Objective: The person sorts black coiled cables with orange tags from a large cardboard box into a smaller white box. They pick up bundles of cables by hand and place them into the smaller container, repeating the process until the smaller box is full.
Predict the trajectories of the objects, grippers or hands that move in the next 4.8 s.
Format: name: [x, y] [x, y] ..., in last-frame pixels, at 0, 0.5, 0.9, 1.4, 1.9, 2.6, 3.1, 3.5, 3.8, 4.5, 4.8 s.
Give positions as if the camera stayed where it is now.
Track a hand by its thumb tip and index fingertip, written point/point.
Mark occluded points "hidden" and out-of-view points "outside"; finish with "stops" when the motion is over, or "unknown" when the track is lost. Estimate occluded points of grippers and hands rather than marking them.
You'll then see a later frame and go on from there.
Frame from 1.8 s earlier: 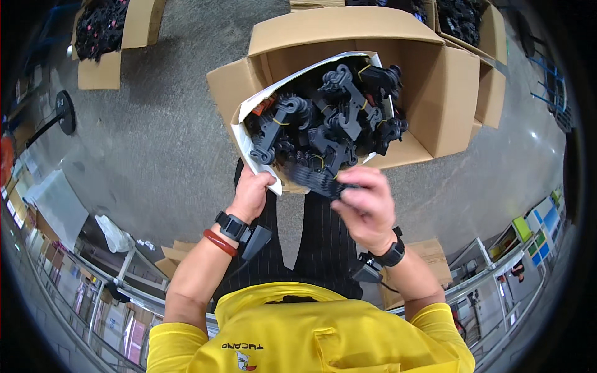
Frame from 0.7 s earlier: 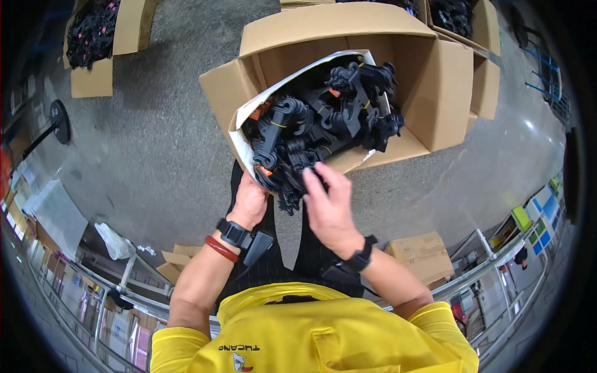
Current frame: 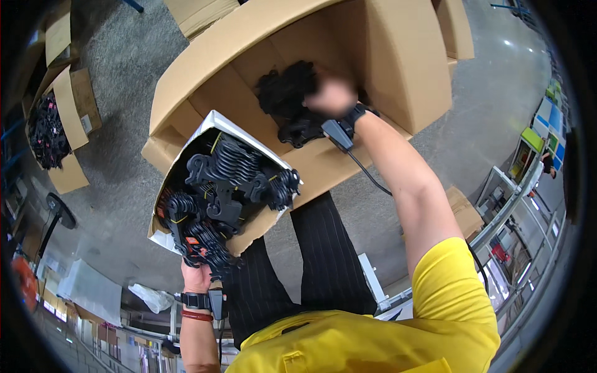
small white cardboard box: [224, 186] [236, 177] [241, 168] [220, 179] [224, 175] [234, 167] [245, 177] [252, 171] [236, 176] [221, 173] [230, 160]
bundle of black hangers: [213, 250] [229, 238] [235, 233] [216, 247] [222, 241] [229, 235] [237, 244] [245, 239] [228, 249] [218, 242] [226, 239]
bundle of black hangers: hidden [343, 72] [264, 207] [244, 208] [248, 203] [257, 209] [264, 214] [272, 209] [261, 210] [240, 199] [254, 185]
bundle of black hangers: hidden hidden hidden [343, 101] [339, 102] [232, 211] [225, 190] [215, 172] [207, 175] [176, 166] [196, 147]
bundle of black hangers: hidden hidden hidden hidden hidden hidden hidden hidden hidden [326, 113] [345, 122]
left hand: [198, 249]/[197, 236] [202, 237]/[208, 230] [213, 232]/[212, 221] [196, 248]/[197, 239] [197, 243]/[201, 233] [219, 232]/[213, 220] [227, 243]/[218, 224] [233, 240]/[223, 220] [214, 244]/[207, 228] [197, 244]/[201, 237] [216, 248]/[205, 219]
right hand: [307, 104]/[319, 65] [335, 85]/[349, 57] [262, 261]/[238, 222] [332, 104]/[350, 77] [347, 104]/[352, 91] [272, 213]/[248, 193] [248, 201]/[239, 180] [221, 169]/[234, 141] [321, 140]/[344, 105] [326, 119]/[334, 110] [356, 127]/[365, 124]

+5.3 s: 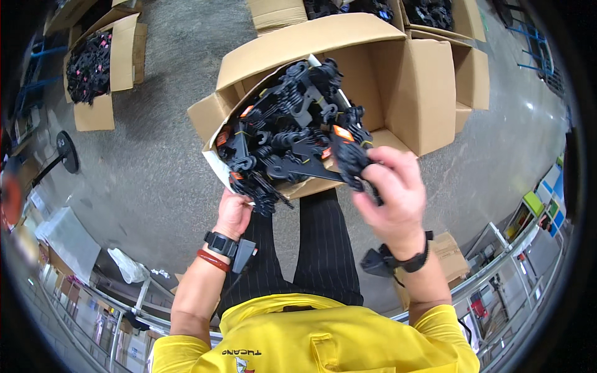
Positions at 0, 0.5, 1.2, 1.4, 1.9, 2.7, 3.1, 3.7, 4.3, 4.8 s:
small white cardboard box: [285, 132] [285, 133] [312, 150] [308, 143] [302, 135] [235, 144] [251, 123] [284, 105] [277, 104] [268, 107]
bundle of black hangers: [303, 154] [299, 156] hidden hidden hidden [234, 177] [255, 148] [274, 139] [293, 130] [276, 128]
bundle of black hangers: [353, 159] [323, 154] [257, 164] [255, 161] [260, 144] [167, 178] [183, 159] [226, 138] [210, 145] [192, 141]
bundle of black hangers: hidden hidden hidden hidden hidden [338, 116] [345, 119] [290, 126] [243, 123] [224, 121]
left hand: [251, 198]/[244, 173] [256, 196]/[248, 171] [268, 207]/[266, 178] [268, 197]/[264, 170] [258, 198]/[256, 170] [195, 199]/[206, 190] [207, 192]/[214, 179] [247, 174]/[251, 158] [230, 173]/[235, 161] [216, 170]/[227, 155]
right hand: [361, 186]/[368, 172] [338, 173]/[338, 163] [267, 187]/[264, 178] [261, 198]/[261, 188] [270, 184]/[250, 166] [343, 120]/[356, 104] [351, 115]/[360, 108] [315, 163]/[322, 140] [363, 132]/[369, 118] [342, 146]/[349, 134]

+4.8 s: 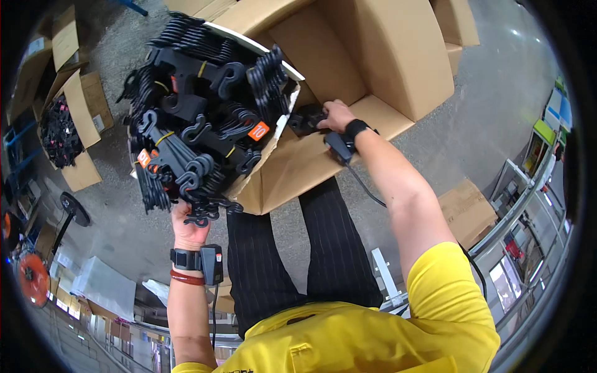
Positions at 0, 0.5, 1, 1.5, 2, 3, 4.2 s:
small white cardboard box: [215, 119] [220, 110] [222, 112] [191, 117] [206, 116] [213, 114] [195, 123]
bundle of black hangers: [231, 138] [247, 129] hidden hidden hidden hidden hidden
bundle of black hangers: [152, 184] [169, 170] [174, 170] [131, 179] [141, 178] [166, 152] [131, 181]
bundle of black hangers: [175, 152] [198, 136] [197, 135] [138, 153] [155, 151] [197, 118] [145, 158]
bundle of black hangers: [310, 119] [354, 115] [208, 124] [187, 132] [205, 130] [248, 95] [194, 156]
bundle of black hangers: hidden hidden hidden [284, 108] [303, 121] [222, 188] [201, 215]
left hand: [184, 204]/[191, 184] [200, 198]/[202, 179] [203, 196]/[208, 177] [166, 200]/[174, 183] [173, 196]/[177, 184] [198, 192]/[197, 174] [157, 198]/[170, 189]
right hand: [320, 126]/[325, 111] [351, 162]/[388, 135] [252, 151]/[243, 118] [293, 115]/[302, 96] [300, 118]/[320, 101] [231, 187]/[212, 174] [269, 94]/[274, 83]

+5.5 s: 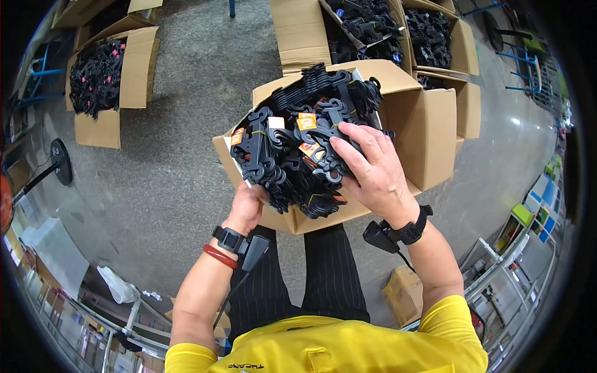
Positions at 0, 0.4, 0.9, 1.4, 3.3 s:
bundle of black hangers: [287, 142] [297, 135] [288, 136] [296, 137] hidden
bundle of black hangers: [325, 142] [408, 108] [415, 139] [409, 110] [315, 130]
right hand: [347, 171]/[338, 140] [412, 140]/[430, 109] [412, 156]/[425, 134] [411, 124]/[421, 110] [318, 163]/[320, 133]

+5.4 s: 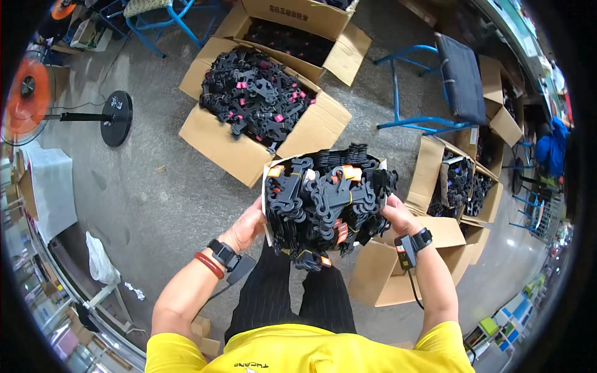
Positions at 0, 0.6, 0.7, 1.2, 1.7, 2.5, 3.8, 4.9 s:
small white cardboard box: [326, 200] [328, 96] [323, 88] [323, 75] [374, 118] [447, 191] [439, 188] [356, 82]
bundle of black hangers: [311, 260] [315, 140] [314, 126] hidden hidden hidden hidden hidden
bundle of black hangers: [345, 196] [336, 93] [335, 85] [313, 69] [377, 115] [447, 201] [439, 195] [373, 81]
left hand: [268, 219]/[280, 192] [276, 98]/[286, 96] [275, 87]/[285, 89] [262, 70]/[275, 71] [306, 79]/[319, 79] unknown
right hand: [376, 211]/[369, 189] [373, 106]/[372, 107] [373, 98]/[368, 95] [372, 92]/[363, 70] [408, 161]/[406, 132] [442, 245]/[443, 232] [440, 236]/[441, 225] [407, 117]/[410, 116]

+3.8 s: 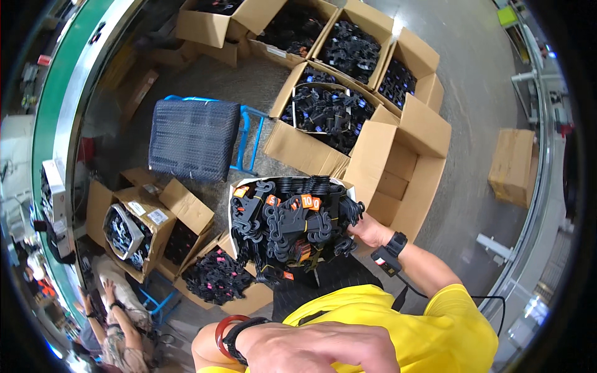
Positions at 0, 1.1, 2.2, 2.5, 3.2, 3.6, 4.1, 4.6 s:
small white cardboard box: [291, 224] [204, 249] [194, 248] [193, 246] [195, 245] [200, 261] [190, 263] [192, 250]
bundle of black hangers: [298, 224] [202, 238] [191, 242] [189, 239] hidden hidden hidden hidden
left hand: outside [183, 308]/[181, 303] [186, 271]/[182, 265] [188, 269]/[185, 265] [161, 269]/[166, 266] [148, 262]/[151, 260] [146, 263]/[149, 261] [136, 253]/[139, 251]
right hand: [343, 229]/[335, 219] [225, 238]/[223, 240] [197, 237]/[196, 236] [196, 236]/[194, 236] [201, 231]/[200, 232] [206, 243]/[207, 242] [201, 245]/[198, 233] [203, 239]/[202, 231]

